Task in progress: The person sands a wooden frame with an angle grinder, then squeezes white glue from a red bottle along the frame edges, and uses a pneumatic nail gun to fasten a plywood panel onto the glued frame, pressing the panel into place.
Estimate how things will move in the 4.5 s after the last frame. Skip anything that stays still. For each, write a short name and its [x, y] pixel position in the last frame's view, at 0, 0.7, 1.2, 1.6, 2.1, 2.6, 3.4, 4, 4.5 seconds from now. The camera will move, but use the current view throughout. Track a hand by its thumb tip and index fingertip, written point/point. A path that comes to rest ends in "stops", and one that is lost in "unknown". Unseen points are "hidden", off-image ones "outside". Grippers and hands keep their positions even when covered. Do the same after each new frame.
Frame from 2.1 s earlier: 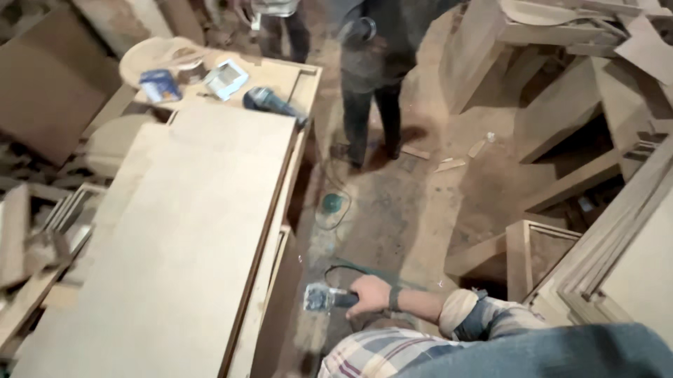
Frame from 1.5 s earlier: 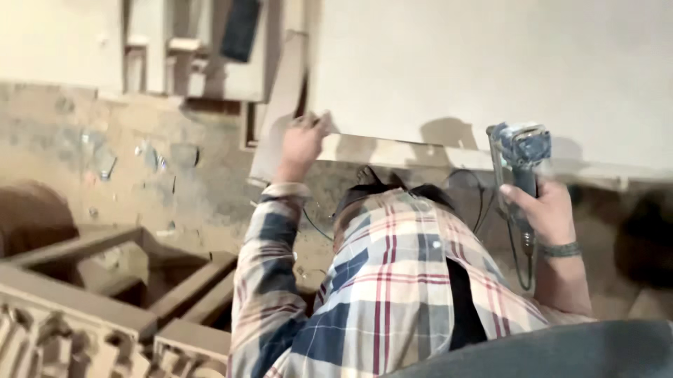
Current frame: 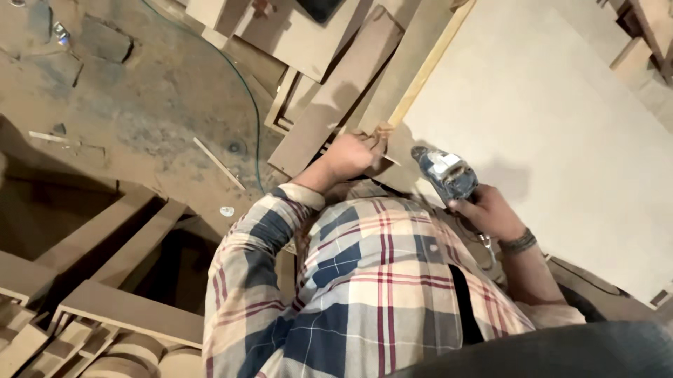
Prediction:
blue pneumatic nail gun: [448, 176] [444, 182] [443, 181] [443, 184] [431, 184] [435, 185] [492, 191] [567, 34] [584, 1]
left hand: [373, 154]/[383, 136] [386, 165]/[388, 143] [382, 161]/[390, 144] [380, 168]/[386, 157] [384, 172]/[383, 160] [387, 171]/[384, 169] [458, 73]/[463, 39] [464, 63]/[478, 12] [461, 63]/[460, 58]
right hand: [452, 203]/[456, 204] [453, 209]/[456, 213] [449, 209]/[456, 212] [450, 209]/[452, 212] [432, 212]/[441, 209] [433, 213]/[443, 210] [491, 210]/[484, 229] [581, 35]/[551, 65] outside/[567, 35]

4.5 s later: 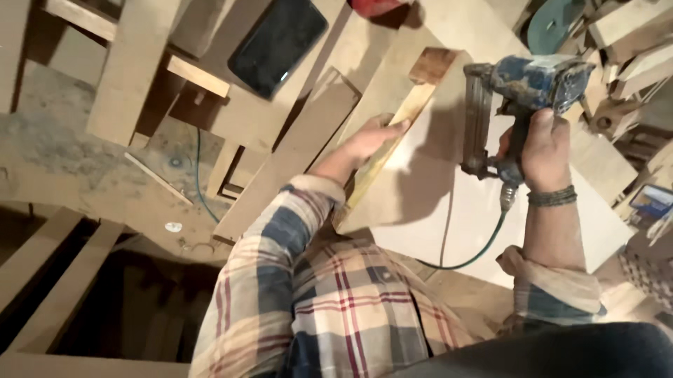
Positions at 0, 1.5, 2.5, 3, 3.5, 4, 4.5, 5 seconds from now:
blue pneumatic nail gun: [520, 103] [476, 162] [408, 236] [442, 249] [516, 230] [532, 219] [477, 217] [477, 217]
left hand: [409, 122]/[408, 111] [383, 173]/[383, 168] [345, 235]/[342, 229] [350, 241]/[354, 234] [414, 252]/[415, 243] [435, 226]/[400, 199] [444, 231]/[453, 210] [451, 222]/[456, 204]
right hand: [544, 108]/[505, 123] [488, 180]/[469, 171] [424, 258]/[426, 255] [453, 263]/[447, 261] [529, 232]/[511, 229] [523, 216]/[529, 209] [445, 248]/[451, 232] [449, 242]/[454, 234]

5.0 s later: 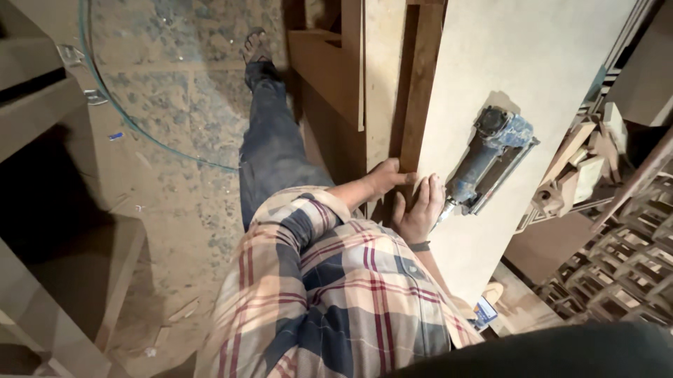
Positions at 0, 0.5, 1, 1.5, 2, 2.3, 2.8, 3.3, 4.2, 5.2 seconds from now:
blue pneumatic nail gun: [490, 156] [490, 156] [490, 156] [490, 156] [513, 127] [516, 96] [514, 151] [485, 163] [485, 163] [496, 188]
left hand: [419, 176]/[424, 171] [421, 178]/[422, 172] [418, 185]/[424, 171] [422, 191]/[417, 168] [425, 191]/[418, 170] [427, 193]/[417, 173] [426, 188]/[419, 171] [422, 185]/[429, 182] [411, 192]/[420, 169] [422, 195]/[415, 170]
right hand: [400, 195]/[426, 180] [402, 195]/[427, 181] [403, 194]/[426, 181] [455, 179]/[509, 175] [516, 150]/[503, 150] [523, 119]/[500, 118] [508, 165]/[497, 175] [407, 211]/[441, 198] [399, 208]/[428, 197] [483, 197]/[489, 186]

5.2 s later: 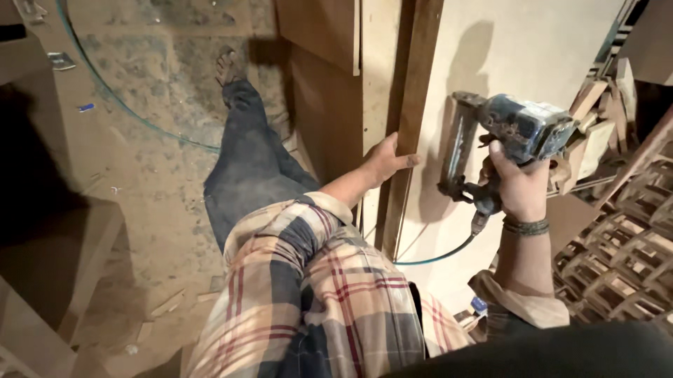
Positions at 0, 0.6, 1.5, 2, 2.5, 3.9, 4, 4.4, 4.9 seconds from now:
blue pneumatic nail gun: [507, 139] [501, 119] [489, 156] [491, 160] [472, 188] [471, 169] stops
left hand: [423, 158]/[414, 136] [428, 161]/[420, 134] [422, 178]/[411, 155] [421, 177]/[408, 155] [418, 211]/[392, 171] [389, 258]/[401, 246] [386, 267]/[402, 256] [386, 266]/[409, 260] [378, 271]/[404, 264]
right hand: [492, 151]/[499, 138] [485, 131]/[488, 124] [476, 167]/[478, 154] [477, 174]/[476, 160] [457, 202]/[461, 184] [475, 234]/[483, 243] stops

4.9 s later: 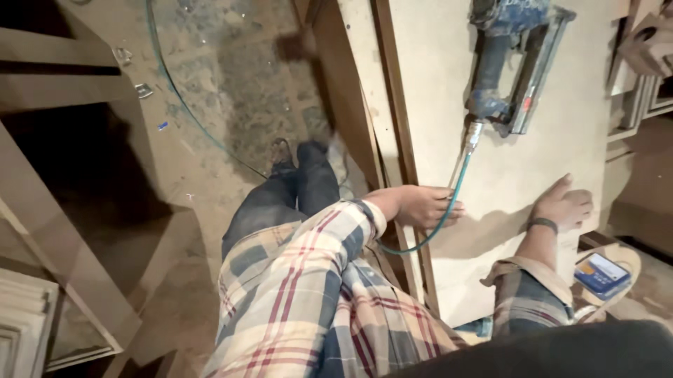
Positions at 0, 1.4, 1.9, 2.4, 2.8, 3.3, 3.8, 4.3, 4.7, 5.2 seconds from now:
blue pneumatic nail gun: [510, 58] [479, 86] [486, 135] [491, 138] [504, 150] [504, 150] [504, 150] [500, 136] [484, 171] [477, 173]
left hand: [424, 230]/[455, 216] [438, 211]/[461, 212] [452, 212]/[475, 210] [445, 213]/[471, 209] [433, 224]/[466, 214] [453, 256]/[471, 251] [444, 252]/[464, 246] [447, 250]/[465, 247] [450, 257]/[474, 255] [457, 261]/[481, 255]
right hand: [569, 175]/[588, 195] [468, 97]/[485, 113] [480, 152]/[488, 158] [484, 157]/[498, 143] [523, 207]/[562, 198] [554, 227]/[586, 230] [555, 220]/[584, 225] [467, 159]/[522, 123] [483, 175]/[487, 183] [476, 178]/[482, 182]

